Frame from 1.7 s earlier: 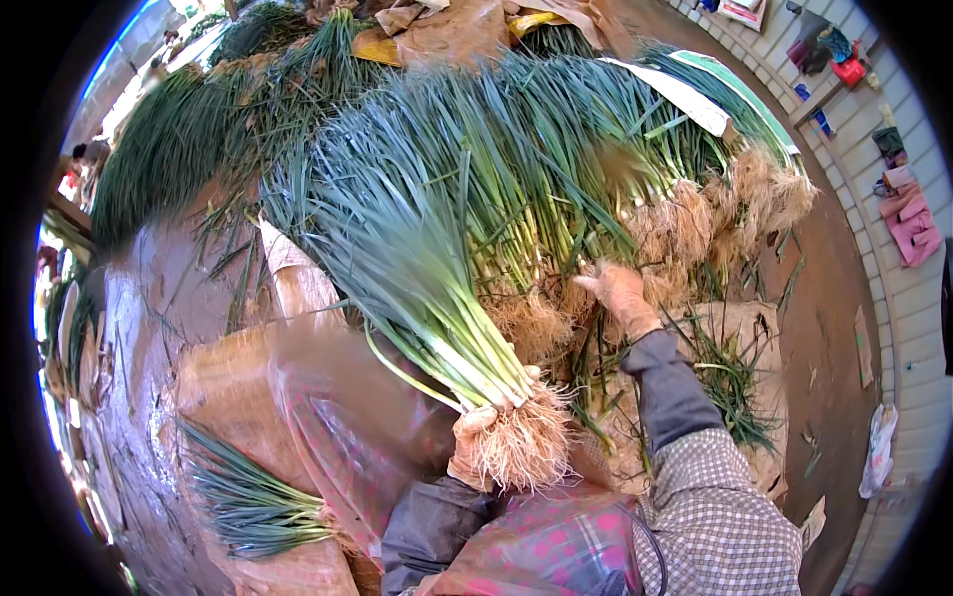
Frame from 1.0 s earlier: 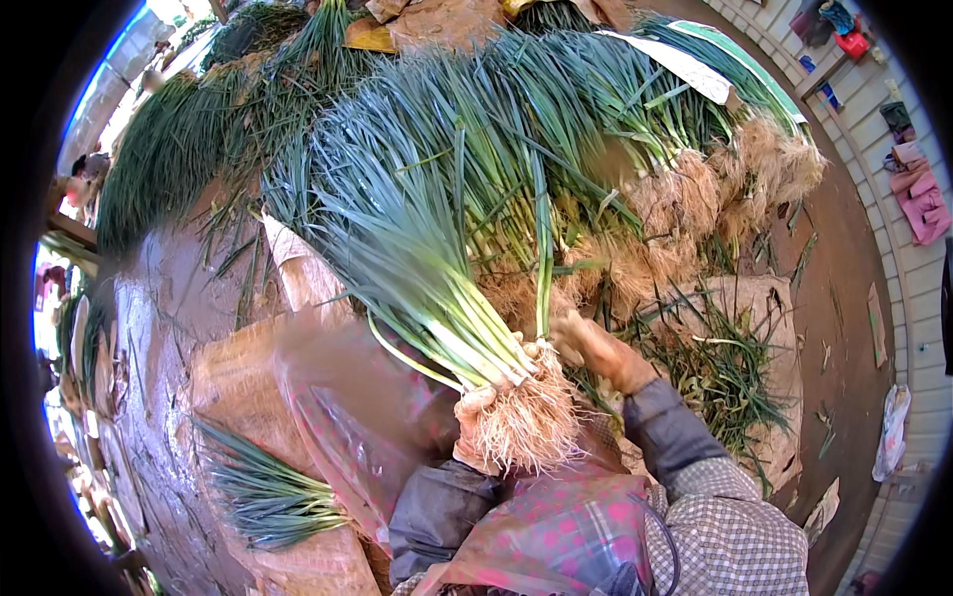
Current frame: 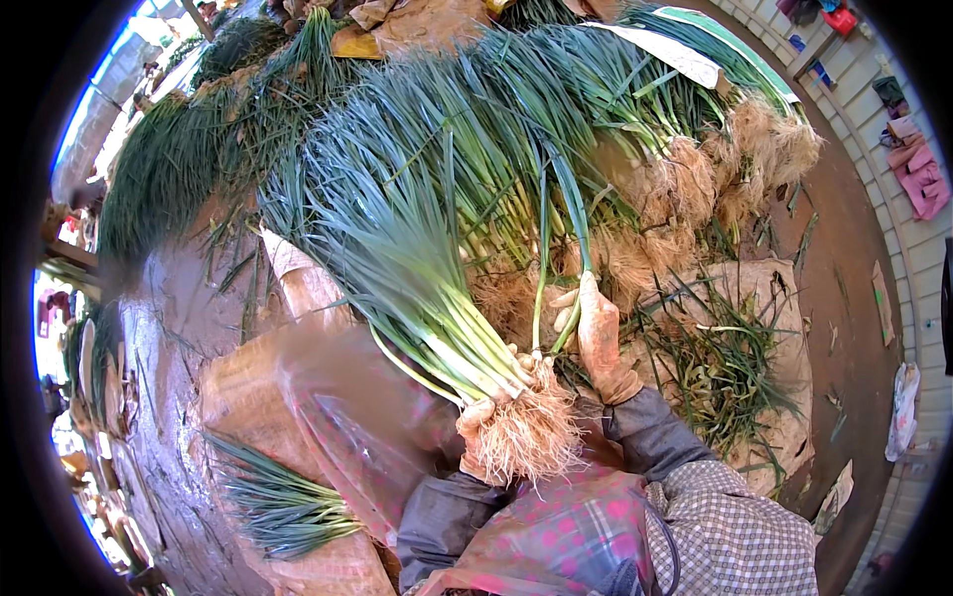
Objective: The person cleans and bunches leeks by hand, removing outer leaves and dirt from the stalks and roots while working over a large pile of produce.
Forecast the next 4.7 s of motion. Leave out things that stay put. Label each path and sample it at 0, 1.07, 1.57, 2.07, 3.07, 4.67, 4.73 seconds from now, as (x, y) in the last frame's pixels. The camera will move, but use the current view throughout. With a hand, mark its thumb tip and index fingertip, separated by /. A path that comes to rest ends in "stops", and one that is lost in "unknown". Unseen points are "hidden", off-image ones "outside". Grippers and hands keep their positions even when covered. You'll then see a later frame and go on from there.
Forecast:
large bunch of cleaned leeks: (421, 298) (422, 291) (428, 307) (416, 312) (432, 301) (432, 321) (425, 324)
left hand: (485, 406)/(510, 345) (484, 403)/(507, 346) (485, 402)/(515, 347) (461, 405)/(482, 344) (485, 402)/(508, 348) stops
right hand: (590, 279)/(560, 307) (525, 277)/(537, 282) (542, 419)/(534, 411) (637, 387)/(658, 351) (607, 389)/(614, 375) (659, 400)/(664, 383) (635, 378)/(646, 343)

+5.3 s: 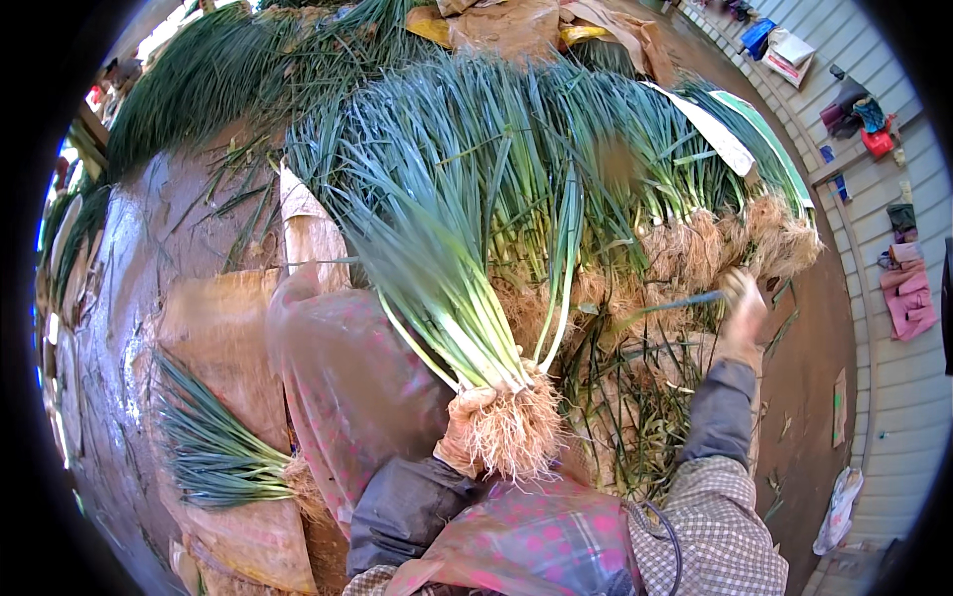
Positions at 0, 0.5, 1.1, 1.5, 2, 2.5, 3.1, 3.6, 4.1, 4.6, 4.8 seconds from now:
large bunch of cleaned leeks: (447, 291) (469, 301) (474, 290) (466, 285) (454, 283) (452, 293) (349, 332) (322, 344) (319, 342) (298, 348) (304, 339)
left hand: (487, 393)/(523, 351) (533, 424)/(554, 391) (534, 419)/(557, 395) (529, 417)/(562, 396) (530, 415)/(555, 395) (492, 414)/(544, 363) (366, 465)/(388, 389) (362, 507)/(345, 436) (359, 518)/(339, 456) (347, 533)/(327, 479) (343, 537)/(323, 489)
right hand: (751, 276)/(739, 270) (562, 354)/(549, 345) (574, 351)/(557, 345) (533, 236)/(537, 208) (512, 209)/(507, 219) (651, 158)/(646, 158) (600, 384)/(590, 363) (461, 299)/(451, 299) (515, 304)/(505, 303) (479, 278)/(467, 279) (357, 371)/(355, 360)

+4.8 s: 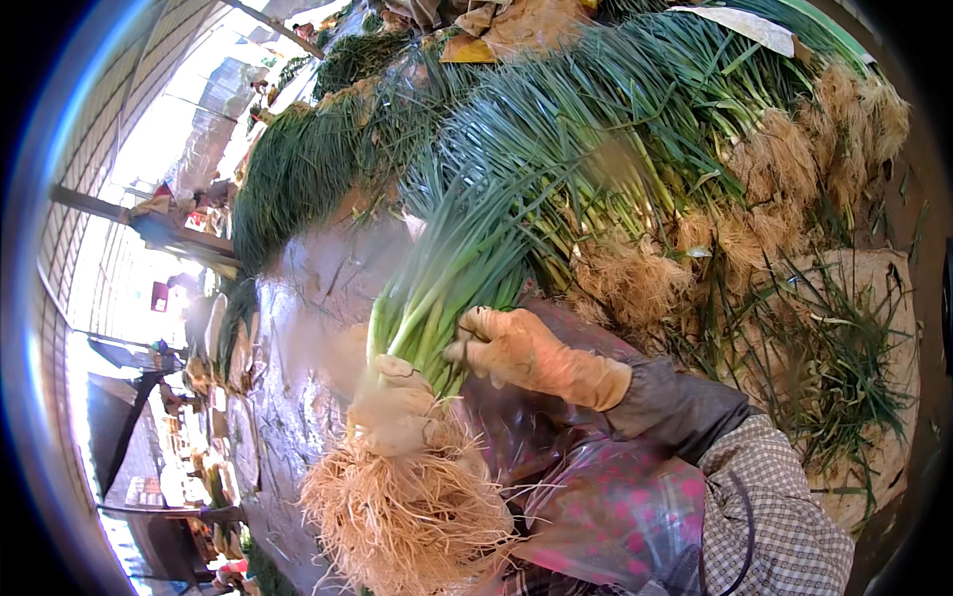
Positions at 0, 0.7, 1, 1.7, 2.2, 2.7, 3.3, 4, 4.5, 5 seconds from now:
large bunch of cleaned leeks: (424, 331) (427, 330) (495, 392) (527, 433) (401, 414) (299, 337) (403, 438) (416, 439) (407, 440) (390, 428)
left hand: (458, 484)/(450, 447) (468, 494)/(458, 465) (468, 501)/(457, 476) (478, 521)/(469, 505) (470, 504)/(463, 492) (340, 433)/(342, 427) (454, 447)/(462, 445) (446, 447)/(453, 457) (458, 431)/(449, 428) (447, 421)/(449, 418)
right hand: (459, 344)/(463, 338) (548, 284)/(529, 315) (554, 225)/(528, 236) (770, 183)/(781, 176) (434, 542)/(427, 536) (298, 354)/(298, 365) (473, 443)/(466, 416) (480, 421)/(466, 402) (479, 424)/(480, 414) (415, 431)/(417, 425)

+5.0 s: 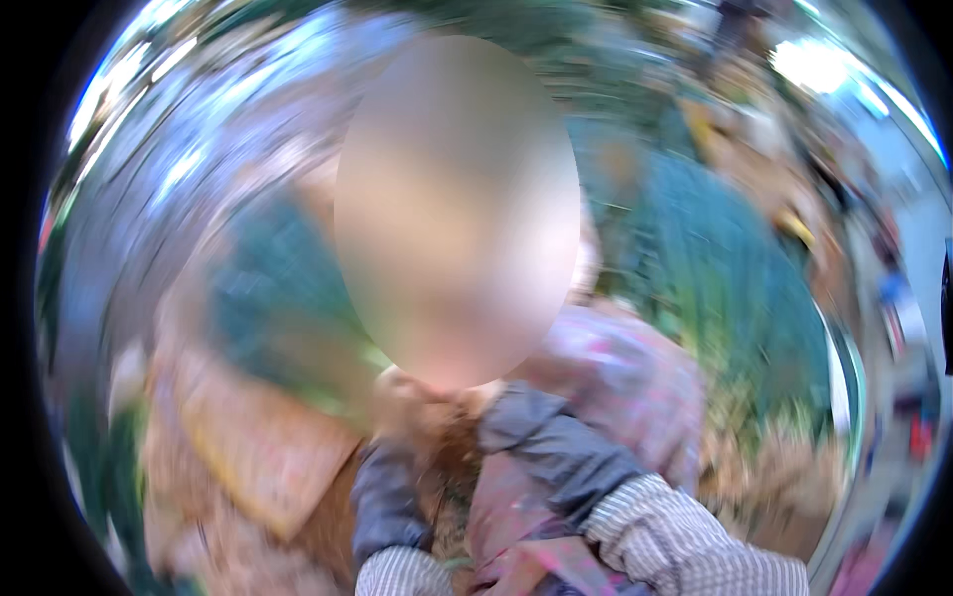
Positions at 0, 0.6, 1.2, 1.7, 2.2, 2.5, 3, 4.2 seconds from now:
handful of a few leeks: hidden hidden hidden (776, 354) (716, 346) (734, 341) (773, 368) (746, 405)
clump of leeks with muddy roots: hidden (765, 387) (765, 387) (749, 378) (712, 360) (779, 368) (740, 358) (762, 361)
left hand: (379, 380)/(380, 375) (529, 300)/(522, 262) (712, 418)/(711, 407) (763, 382)/(757, 383) (703, 408)/(699, 407) (712, 395)/(711, 396) (747, 428)/(757, 442) (715, 465)/(715, 486)
right hand: (380, 396)/(381, 386) (735, 434)/(739, 426) (788, 419)/(788, 430) (745, 390)/(744, 387) (732, 413)/(730, 407) (784, 408)/(790, 407) (717, 414)/(721, 397) (711, 510)/(712, 503)

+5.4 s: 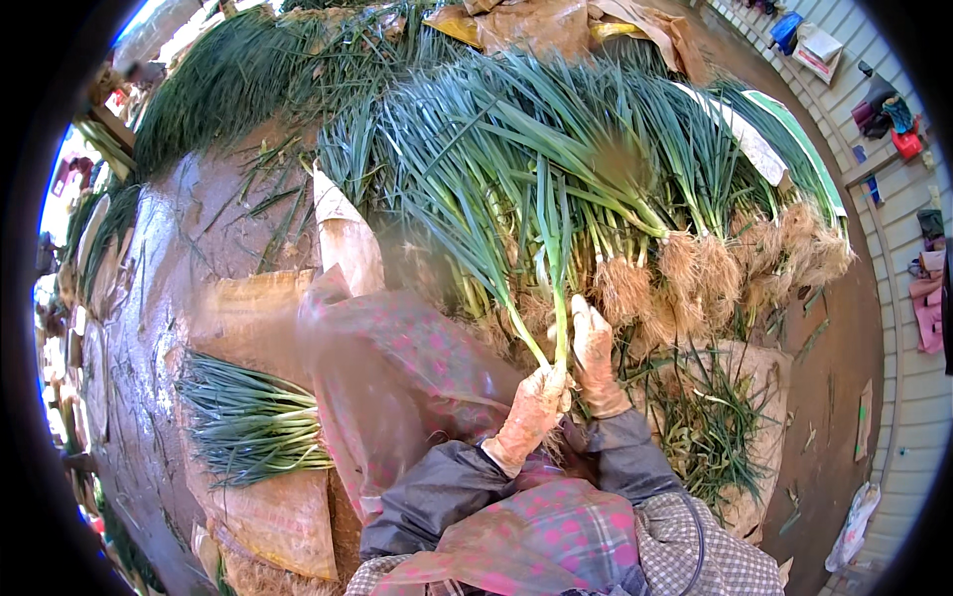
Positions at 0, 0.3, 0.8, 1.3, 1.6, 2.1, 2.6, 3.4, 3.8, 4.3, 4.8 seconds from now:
handful of a few leeks: (530, 283) (529, 282) (556, 286) (566, 295) (552, 295) (586, 302) (578, 292) (567, 298) stops
left hand: (564, 373)/(572, 383) (565, 378)/(571, 380) (537, 366)/(564, 385) (560, 373)/(584, 392) (550, 380)/(571, 390) (583, 381)/(601, 398) (582, 376)/(589, 356) (564, 377)/(575, 358) (569, 380)/(577, 361) (553, 380)/(561, 350) (553, 380)/(548, 348)
right hand: (578, 306)/(560, 312) (564, 360)/(569, 352) (551, 305)/(534, 301) (587, 345)/(583, 347) (549, 312)/(535, 312) (610, 414)/(601, 398) (700, 454)/(714, 453) (573, 398)/(571, 398) (580, 381)/(576, 358) (584, 369)/(576, 345) (581, 391)/(578, 391)

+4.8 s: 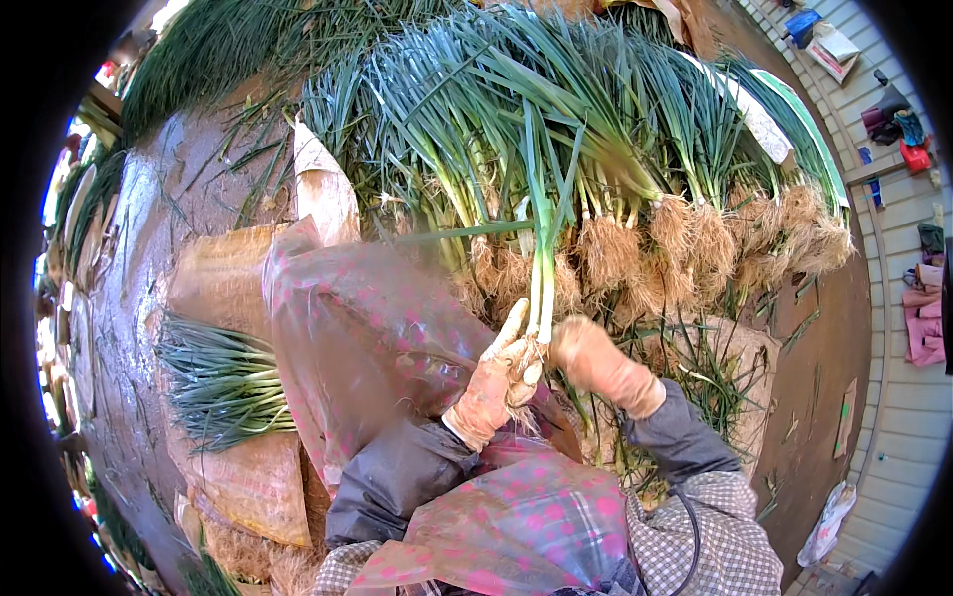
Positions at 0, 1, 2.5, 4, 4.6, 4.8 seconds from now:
handful of a few leeks: (545, 256) (549, 252) (499, 235) (475, 257) (500, 253) (494, 248)
left hand: (526, 343)/(524, 308) (565, 369)/(573, 353) (548, 346)/(549, 358) (521, 330)/(544, 329) (555, 344)/(550, 333) (542, 339)/(536, 330)
right hand: (559, 356)/(556, 356) (493, 227)/(502, 228) (676, 211)/(692, 199) (512, 249)/(491, 267) (563, 273)/(575, 274) (529, 224)/(546, 235)

